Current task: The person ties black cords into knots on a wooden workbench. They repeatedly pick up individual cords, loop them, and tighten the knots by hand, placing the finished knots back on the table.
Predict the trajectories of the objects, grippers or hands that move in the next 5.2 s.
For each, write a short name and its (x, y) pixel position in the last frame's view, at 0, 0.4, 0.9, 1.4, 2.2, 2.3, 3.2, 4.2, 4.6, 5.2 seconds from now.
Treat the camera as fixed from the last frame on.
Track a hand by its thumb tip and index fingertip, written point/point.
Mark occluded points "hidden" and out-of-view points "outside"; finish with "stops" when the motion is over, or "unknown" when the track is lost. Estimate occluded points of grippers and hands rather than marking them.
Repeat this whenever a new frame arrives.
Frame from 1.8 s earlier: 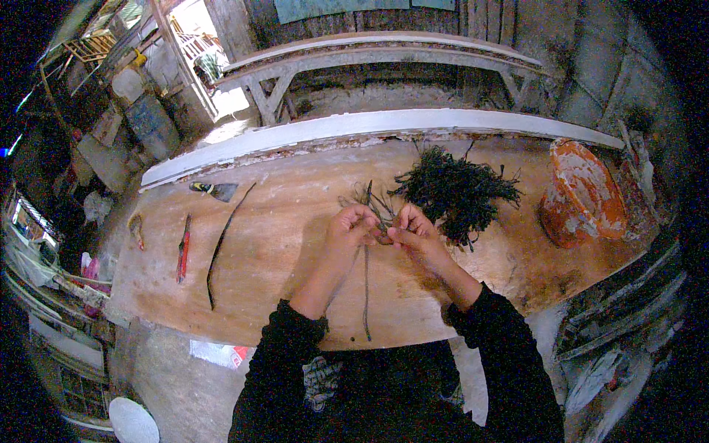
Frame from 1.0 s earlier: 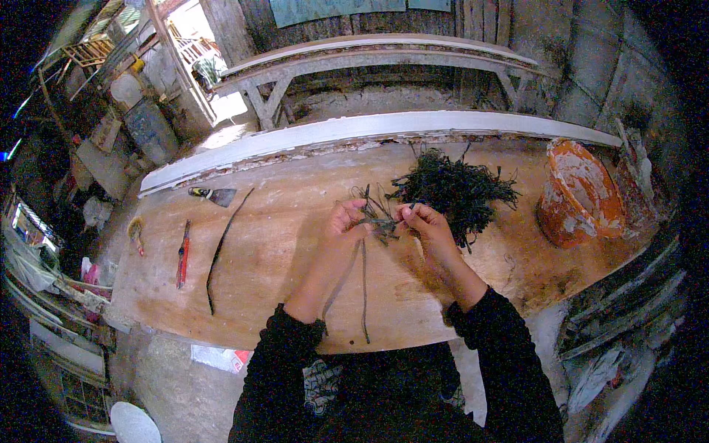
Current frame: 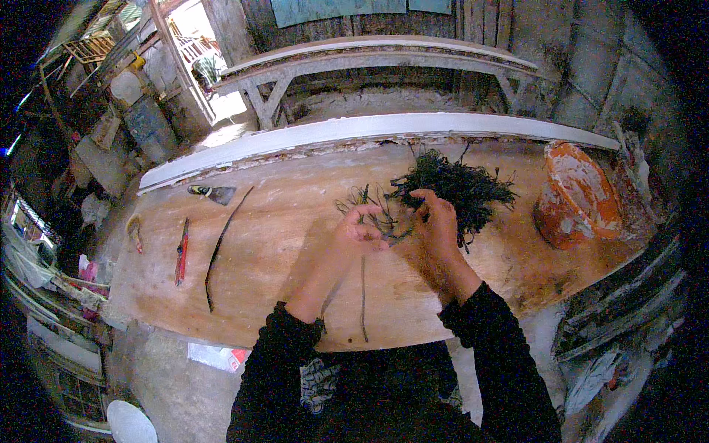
black cord loop: (397, 230) (383, 216) (363, 235) (406, 236) (363, 234) (371, 228) (365, 226) (386, 217) (359, 232) (409, 239)
left hand: (385, 246)/(379, 216) (362, 224)/(359, 219) (351, 215)/(351, 212) (390, 257)/(387, 252) (347, 212)/(346, 212) (356, 219)/(354, 216) (345, 212)/(342, 211) (362, 220)/(360, 222) (346, 210)/(347, 210) (396, 265)/(393, 263)
right hand: (414, 212)/(413, 200) (411, 211)/(413, 206) (380, 255)/(380, 254) (415, 205)/(416, 200) (381, 256)/(381, 252) (386, 245)/(389, 241) (388, 251)/(390, 250) (410, 209)/(412, 207) (392, 255)/(378, 257) (408, 211)/(416, 212)

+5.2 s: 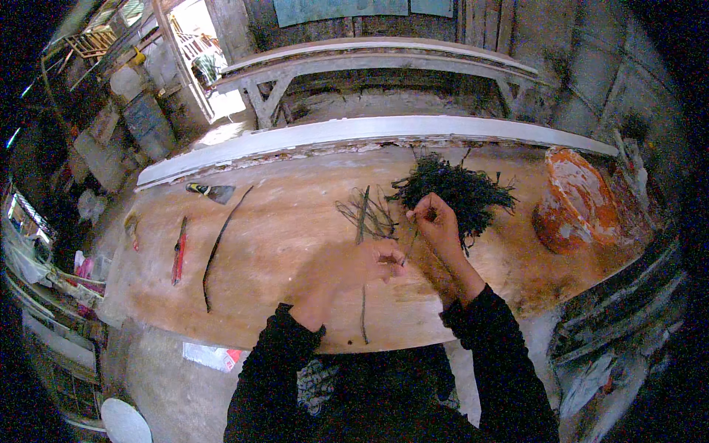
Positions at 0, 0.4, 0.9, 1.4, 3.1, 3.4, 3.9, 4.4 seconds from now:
black cord loop: (411, 243) (385, 219) (370, 238) (408, 233) (406, 236) (373, 221) (360, 220) (357, 221)
left hand: (398, 269)/(395, 266) (362, 219)/(359, 221) (349, 214)/(350, 215) (406, 263)/(401, 262) (400, 266)/(403, 266) (350, 211)/(352, 213) (334, 208)/(329, 208) (333, 208)/(328, 207)
right hand: (410, 214)/(418, 216) (408, 218)/(412, 216) (388, 260)/(390, 261) (408, 212)/(410, 206) (412, 214)/(414, 210) (400, 221)/(405, 222) (386, 237)/(386, 234) (382, 252)/(384, 252)

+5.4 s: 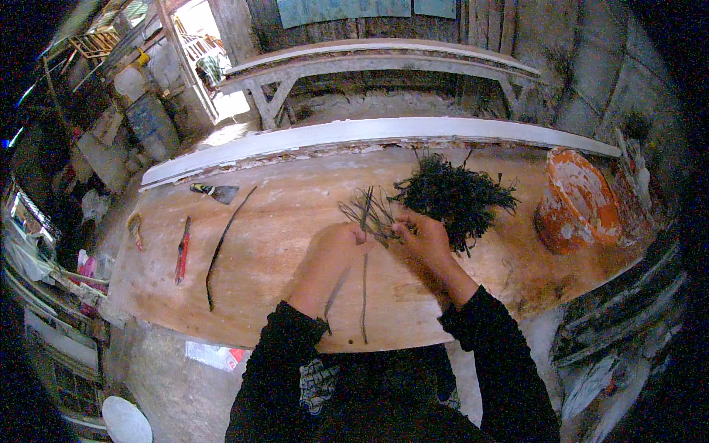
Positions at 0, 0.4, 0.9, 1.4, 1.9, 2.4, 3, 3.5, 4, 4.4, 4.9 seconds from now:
black cord: (364, 269) (329, 260) (353, 211) (369, 218) (382, 202) (380, 194) (385, 176) (384, 184) (374, 189) (360, 194) (362, 192)
black cord: (336, 291) (326, 257) (343, 217) stops
left hand: (366, 243)/(356, 241) (333, 227)/(327, 225) (343, 214)/(342, 210) (340, 216)/(346, 209) (337, 212)/(341, 206) (333, 211)/(334, 207) (378, 229)/(378, 229) (381, 234)/(382, 231) (383, 236)/(384, 237) (372, 224)/(374, 229) (372, 223)/(377, 227)
right hand: (399, 228)/(401, 224) (397, 233)/(400, 226) (425, 198)/(408, 195) (402, 223)/(394, 231) (430, 203)/(420, 201) (460, 187)/(455, 174) (400, 225)/(401, 225) (388, 237)/(390, 235) (388, 238)/(393, 240) (390, 236)/(390, 231) (383, 251)/(380, 240)

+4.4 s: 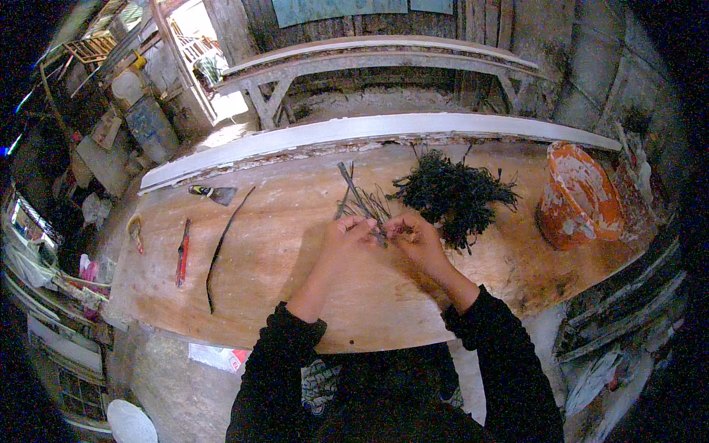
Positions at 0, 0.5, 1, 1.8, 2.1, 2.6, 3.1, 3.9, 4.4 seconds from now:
black cord: (357, 194) (359, 191) (357, 193) (363, 188) (391, 189) (391, 190) (410, 209) (383, 224) (382, 229)
left hand: (371, 223)/(373, 228) (370, 223)/(376, 227) (376, 225)/(380, 228) (373, 227)/(374, 227) (379, 232)/(379, 228) (379, 231)/(377, 229) (378, 232)/(379, 229) (386, 235)/(366, 208) (382, 237)/(366, 210)
right hand: (389, 235)/(389, 230) (382, 250)/(378, 239) (393, 229)/(390, 225) (387, 233)/(387, 237) (391, 228)/(389, 230) (391, 233)/(392, 231) (393, 241)/(391, 233) (391, 230)/(390, 229) (390, 235)/(389, 229)

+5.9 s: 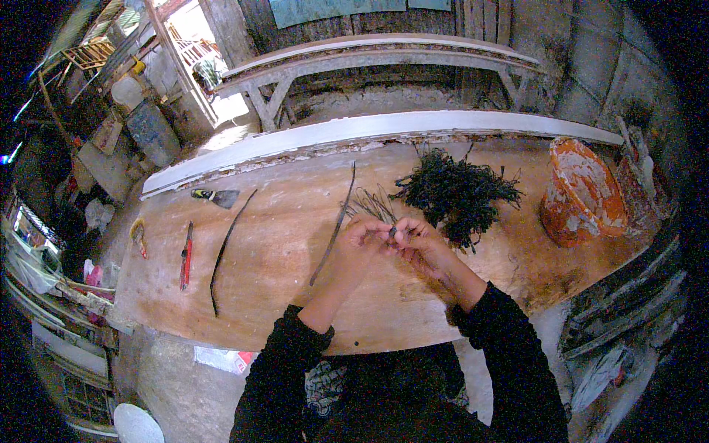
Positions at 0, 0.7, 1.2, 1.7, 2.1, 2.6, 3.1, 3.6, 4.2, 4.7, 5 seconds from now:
black cord: (392, 233) (390, 231) (391, 231) (388, 233) (383, 227) (390, 226) (393, 221) (392, 220) (388, 218) (408, 231) (391, 217)
left hand: (384, 233)/(385, 230) (389, 237)/(389, 230) (389, 236)/(387, 230) (386, 235)/(384, 233) (369, 224)/(368, 223) (381, 228)/(381, 211) (382, 233)/(382, 221) (380, 232)/(379, 220) (365, 221)/(361, 211) (390, 251)/(388, 236) (368, 227)/(364, 223)
right hand: (398, 233)/(398, 235) (394, 234)/(395, 230) (396, 234)/(395, 231) (394, 235)/(391, 231) (393, 238)/(396, 231) (411, 222)/(405, 208) (401, 224)/(400, 209) (408, 222)/(407, 211) (422, 216)/(416, 210) (415, 212)/(414, 202) (415, 208)/(413, 204)

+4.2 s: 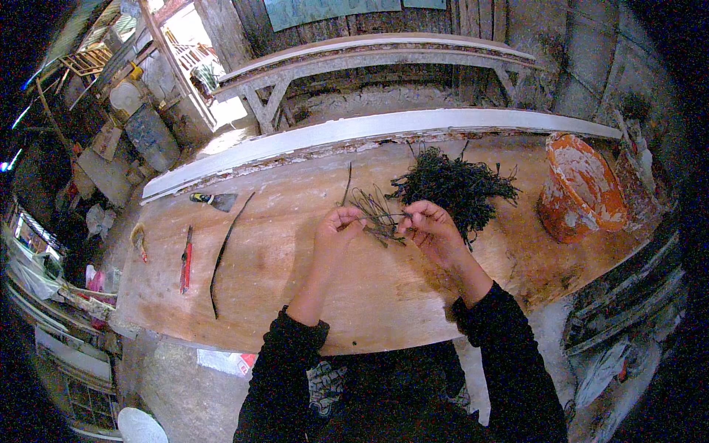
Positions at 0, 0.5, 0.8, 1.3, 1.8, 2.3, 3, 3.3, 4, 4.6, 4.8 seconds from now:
black cord: (383, 219) (404, 232) (386, 218) (365, 233) (408, 229) (357, 247) (408, 234) (395, 226) (365, 241) (404, 232) (376, 215)
left hand: (362, 222)/(357, 213) (386, 252)/(384, 237) (364, 228)/(359, 224) (348, 219)/(348, 214) (389, 259)/(386, 255) (341, 213)/(340, 212) (391, 256)/(389, 250) (378, 242)/(374, 240) (351, 218)/(348, 218) (393, 258)/(388, 256) (357, 220)/(352, 221)
right hand: (416, 216)/(410, 210) (411, 213)/(409, 202) (410, 209)/(409, 205) (386, 251)/(384, 249) (413, 207)/(412, 201) (375, 275)/(370, 269) (405, 216)/(407, 213) (409, 209)/(409, 204) (378, 267)/(378, 261) (411, 215)/(412, 206) (405, 218)/(405, 214)

